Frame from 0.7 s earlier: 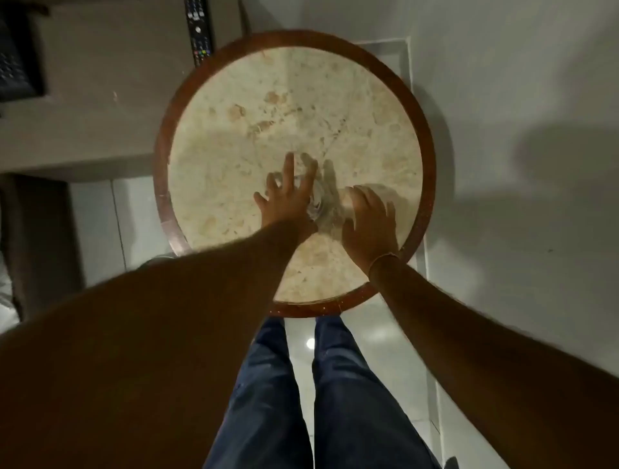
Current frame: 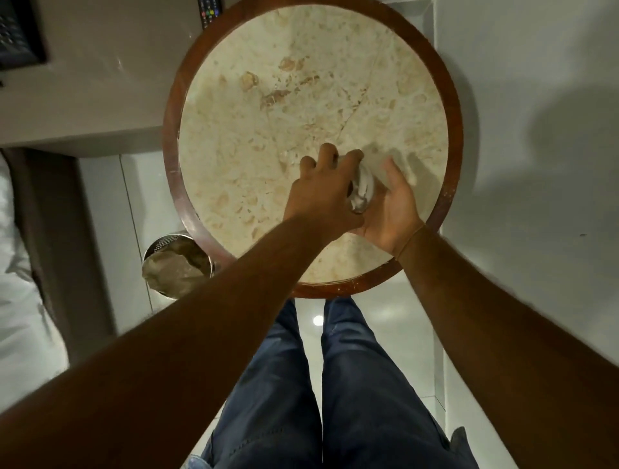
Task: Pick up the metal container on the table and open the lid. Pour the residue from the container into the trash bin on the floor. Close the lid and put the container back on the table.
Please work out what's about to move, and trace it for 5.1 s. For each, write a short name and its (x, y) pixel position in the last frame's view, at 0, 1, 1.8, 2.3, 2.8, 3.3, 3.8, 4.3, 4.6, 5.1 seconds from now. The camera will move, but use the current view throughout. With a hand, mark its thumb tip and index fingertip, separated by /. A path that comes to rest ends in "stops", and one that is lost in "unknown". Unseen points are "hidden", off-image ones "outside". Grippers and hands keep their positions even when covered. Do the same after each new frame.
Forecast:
round metal container base: (366, 191) (306, 177) (125, 251) (140, 286) (141, 292) (119, 306) (75, 312) (142, 267) (157, 255) (248, 222)
shiny metal lid with center hole: (354, 186) (154, 264) (103, 384) (111, 402) (124, 390) (115, 388) (116, 391) (105, 367) (95, 315) (225, 225)
left hand: (362, 213)/(354, 152) (198, 282)/(142, 231) (141, 368)/(76, 364) (142, 381)/(81, 390) (150, 369)/(93, 381) (141, 368)/(84, 382) (139, 371)/(89, 386) (130, 348)/(79, 355) (121, 314)/(73, 290) (257, 245)/(212, 184)
right hand: (384, 159)/(342, 168) (324, 148)/(285, 161) (90, 230)/(112, 234) (133, 304)/(120, 267) (138, 312)/(126, 281) (111, 324)/(99, 289) (71, 331)/(49, 298) (114, 257)/(139, 248) (144, 229)/(146, 245) (236, 193)/(226, 211)

